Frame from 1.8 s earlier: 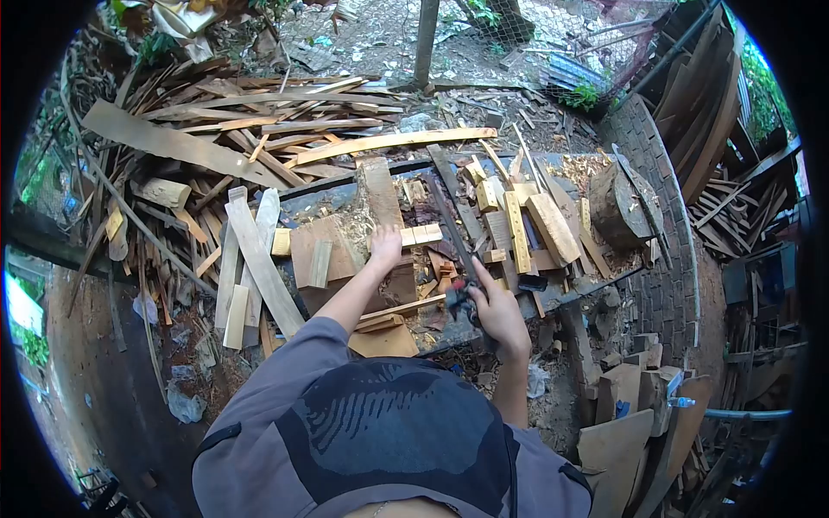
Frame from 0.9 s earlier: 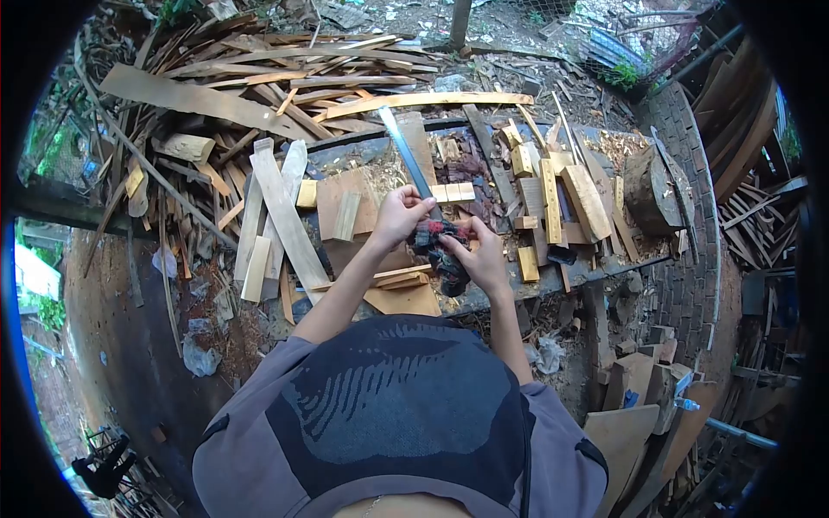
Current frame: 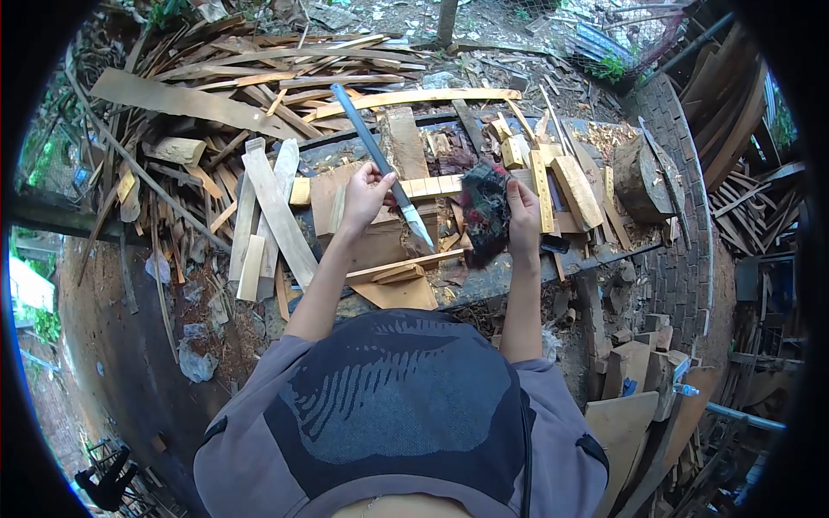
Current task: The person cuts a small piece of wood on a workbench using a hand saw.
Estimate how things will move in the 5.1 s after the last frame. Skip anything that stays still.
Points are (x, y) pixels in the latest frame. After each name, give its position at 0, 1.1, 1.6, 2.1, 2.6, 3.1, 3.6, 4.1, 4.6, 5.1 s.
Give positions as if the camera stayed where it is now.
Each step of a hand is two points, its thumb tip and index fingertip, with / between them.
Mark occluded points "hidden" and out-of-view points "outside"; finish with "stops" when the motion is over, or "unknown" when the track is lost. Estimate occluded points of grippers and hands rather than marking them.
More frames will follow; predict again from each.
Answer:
long narrow saw blade: (382, 166) (447, 156) (434, 158) (423, 178) (421, 182) (431, 197) (414, 188) (417, 175) (409, 186) (401, 197)
dark red and green patterned rag: (486, 211) (452, 236) (436, 237) (454, 257) (446, 255) (439, 250) (438, 253) (458, 255) (442, 250) (440, 245)
left hand: (393, 174)/(390, 177) (446, 198)/(448, 188) (445, 202)/(444, 191) (451, 226)/(454, 222) (450, 225)/(454, 223) (454, 225)/(453, 224) (455, 223)/(454, 226) (458, 227)/(457, 222) (462, 230)/(455, 232) (449, 233)/(446, 229)
right hand: (511, 179)/(491, 181) (463, 197)/(470, 208) (457, 212)/(459, 206) (464, 235)/(460, 227) (469, 241)/(469, 226) (466, 246)/(464, 220) (465, 250)/(464, 223) (466, 249)/(462, 237) (468, 250)/(463, 218) (460, 250)/(464, 222)

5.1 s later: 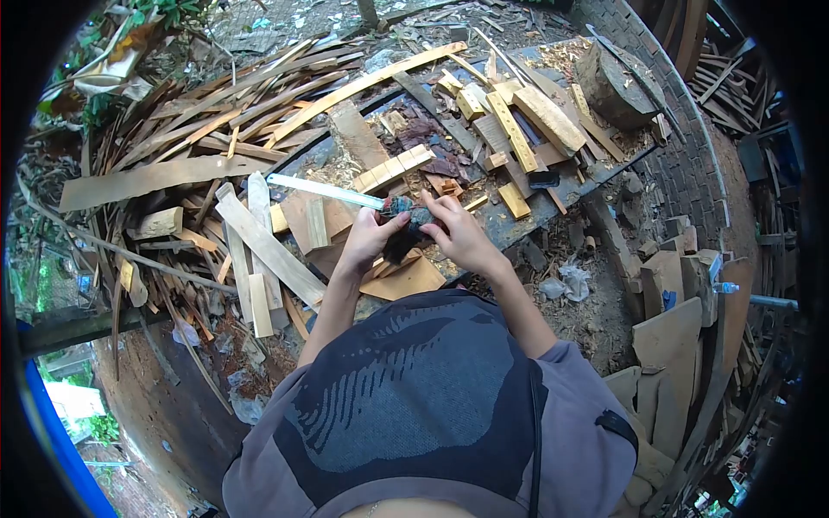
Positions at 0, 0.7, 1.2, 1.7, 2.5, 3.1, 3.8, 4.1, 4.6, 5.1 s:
long narrow saw blade: (347, 196) (373, 180) (370, 172) (401, 187) (396, 174) (416, 160) (414, 174) (417, 170) (401, 146) (402, 151)
dark red and green patterned rag: (404, 228) (406, 226) (422, 218) (442, 240) (433, 223) (438, 207) (435, 207) (438, 200) (413, 170) (417, 174)
left hand: (408, 213)/(406, 209) (409, 200)/(412, 206) (416, 210)/(420, 206) (452, 236)/(433, 240) (427, 219)/(424, 223) (434, 205)/(430, 212) (378, 163)/(355, 156) stops
right hand: (425, 226)/(420, 196) (430, 224)/(423, 202) (427, 229)/(429, 203) (439, 251)/(451, 240) (427, 240)/(427, 229) (424, 208)/(428, 197) (436, 218)/(451, 206) (446, 207)/(453, 204) (420, 178)/(425, 181) (425, 181)/(432, 182)

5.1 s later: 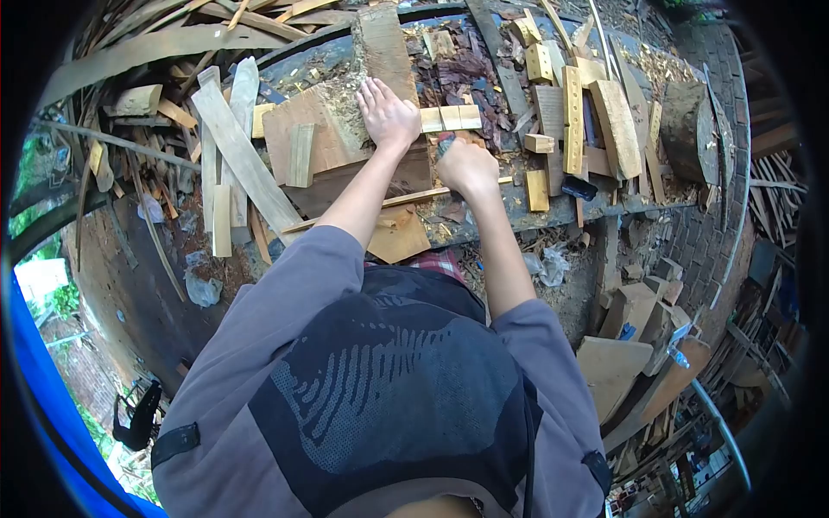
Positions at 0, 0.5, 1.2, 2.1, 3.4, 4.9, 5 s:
long narrow saw blade: (438, 106) (439, 147) (437, 113) (435, 96) (435, 107) (446, 138) (444, 146)
dark red and green patterned rag: (446, 145) (440, 199) (449, 158) (443, 139) (445, 148) (459, 184) (458, 194)
right hand: (452, 160)/(460, 161) (439, 213)/(452, 209) (453, 172)/(464, 168) (449, 150)/(458, 136) (449, 165)/(461, 139) (464, 196)/(475, 169) (464, 207)/(476, 183)

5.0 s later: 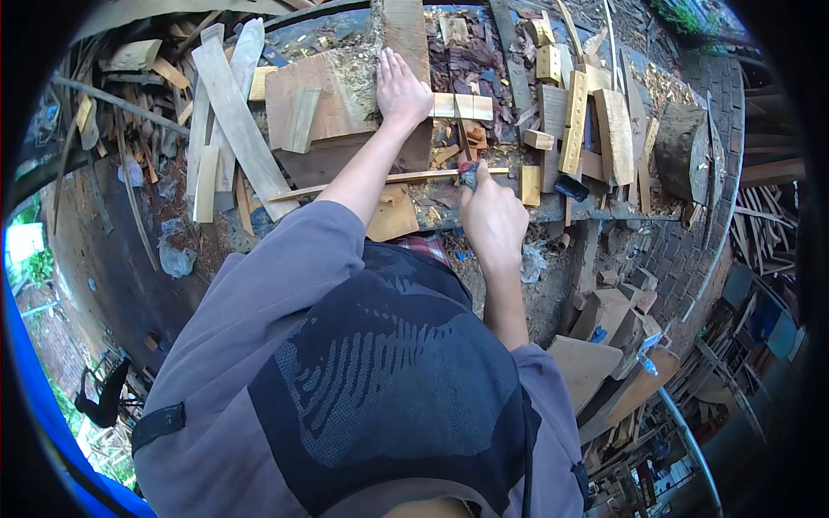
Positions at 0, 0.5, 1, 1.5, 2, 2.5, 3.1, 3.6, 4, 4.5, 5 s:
long narrow saw blade: (460, 126) (456, 106) (457, 120) (459, 119) (457, 126) (450, 98) (456, 112) (462, 109) (455, 92) (457, 100) (493, 121)
dark red and green patterned rag: (468, 175) (464, 149) (464, 167) (468, 164) (465, 172) (458, 130) (463, 152) (454, 145) (451, 121) (457, 150) (481, 189)
right hand: (473, 188)/(486, 166) (470, 159)/(479, 142) (468, 177)/(479, 159) (473, 175)/(482, 156) (465, 186)/(481, 162) (459, 136)/(469, 130) (463, 165)/(478, 143) (455, 158)/(472, 135) (454, 134)/(467, 110) (450, 164)/(477, 138) (476, 198)/(497, 191)

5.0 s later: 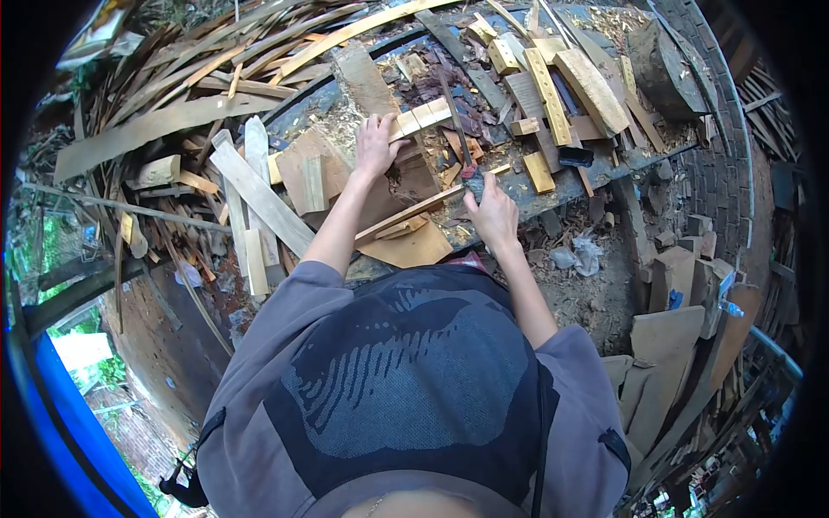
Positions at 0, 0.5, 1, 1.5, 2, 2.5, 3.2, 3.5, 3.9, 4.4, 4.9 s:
long narrow saw blade: (455, 123) (448, 82) (440, 75) (440, 133) (428, 133) (428, 134) (415, 126) (415, 131) (409, 122) (414, 129) (417, 137)
dark red and green patterned rag: (473, 184) (468, 169) (472, 169) (462, 181) (446, 175) (456, 182) (434, 158) (437, 167) (431, 157) (435, 166) (443, 179)
small pale wood block with cut marks: (411, 122) (376, 55) (387, 56) (412, 130) (408, 119) (416, 122) (415, 125) (412, 123) (407, 126) stops
left hand: (405, 139)/(396, 113) (382, 83)/(345, 56) (386, 90)/(350, 58) (402, 132)/(399, 126) (387, 111)/(369, 107) (396, 114)/(367, 99) (397, 113)/(371, 94) stops
right hand: (470, 193)/(487, 180) (459, 180)/(478, 152) (462, 180)/(480, 145) (463, 193)/(474, 173) (447, 187)/(458, 168) (457, 194)/(463, 168) (442, 167)/(444, 149) (444, 173)/(447, 153) (438, 166)/(441, 149) (439, 176)/(445, 155) (444, 190)/(448, 166)

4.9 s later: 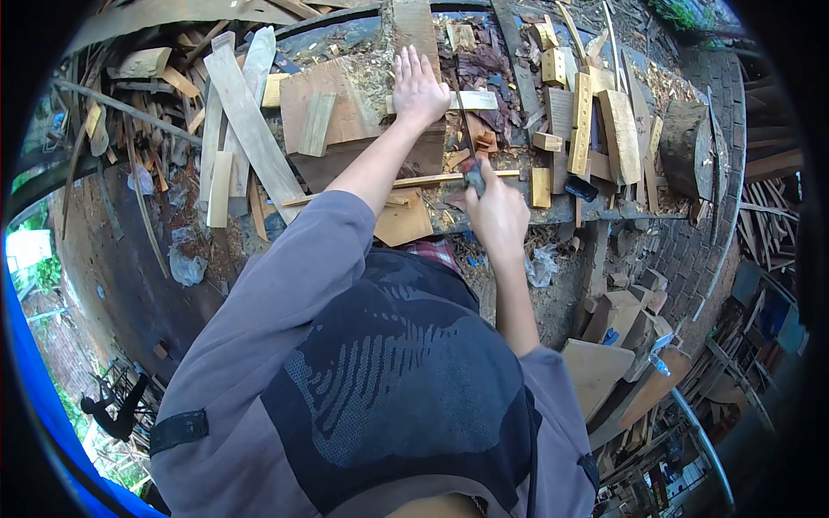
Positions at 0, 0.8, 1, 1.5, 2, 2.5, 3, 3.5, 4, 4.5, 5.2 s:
long narrow saw blade: (465, 122) (457, 90) (462, 125) (462, 117) (461, 118) (459, 101) (459, 102) (461, 114) (456, 84) (456, 87) (461, 109)
dark red and green patterned rag: (474, 176) (460, 127) (468, 179) (468, 174) (465, 174) (465, 158) (466, 158) (465, 173) (460, 138) (461, 135) (464, 172)
right hand: (473, 189)/(483, 165) (462, 141)/(475, 117) (467, 188)/(478, 157) (467, 189)/(482, 157) (464, 185)/(479, 157) (463, 171)/(480, 141) (464, 170)/(479, 139) (464, 187)/(478, 156) (456, 150)/(476, 119) (458, 153)/(476, 119) (461, 187)/(477, 152)

